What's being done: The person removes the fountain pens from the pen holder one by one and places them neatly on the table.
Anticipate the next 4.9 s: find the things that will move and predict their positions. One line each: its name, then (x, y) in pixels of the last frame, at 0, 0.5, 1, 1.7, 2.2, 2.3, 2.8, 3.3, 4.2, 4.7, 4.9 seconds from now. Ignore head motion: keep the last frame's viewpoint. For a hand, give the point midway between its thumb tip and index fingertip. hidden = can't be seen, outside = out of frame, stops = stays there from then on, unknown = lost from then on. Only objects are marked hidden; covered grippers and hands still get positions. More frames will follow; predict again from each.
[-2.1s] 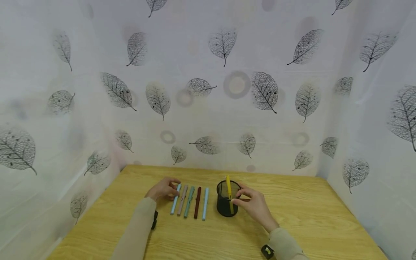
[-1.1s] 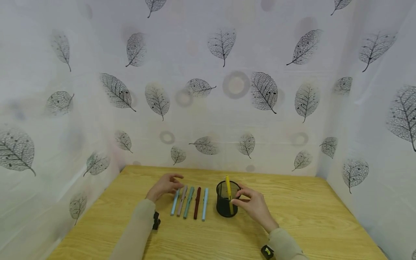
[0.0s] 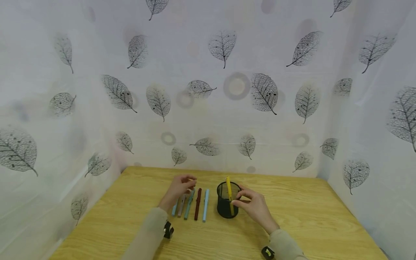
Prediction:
left hand: (196, 181) (201, 175) (207, 176) (216, 180) (225, 179) stops

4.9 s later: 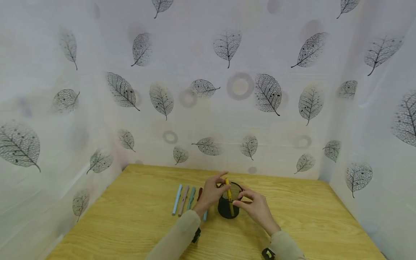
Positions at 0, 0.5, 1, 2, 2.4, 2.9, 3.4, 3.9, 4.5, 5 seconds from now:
yellow fountain pen: (229, 196) (226, 190) (218, 185) (206, 178) (198, 181) (192, 187) (184, 187) (178, 189) (171, 199) (169, 199)
left hand: (230, 179) (224, 175) (214, 169) (199, 167) (194, 168) (191, 173) (184, 173) (180, 176) (176, 187) (175, 190)

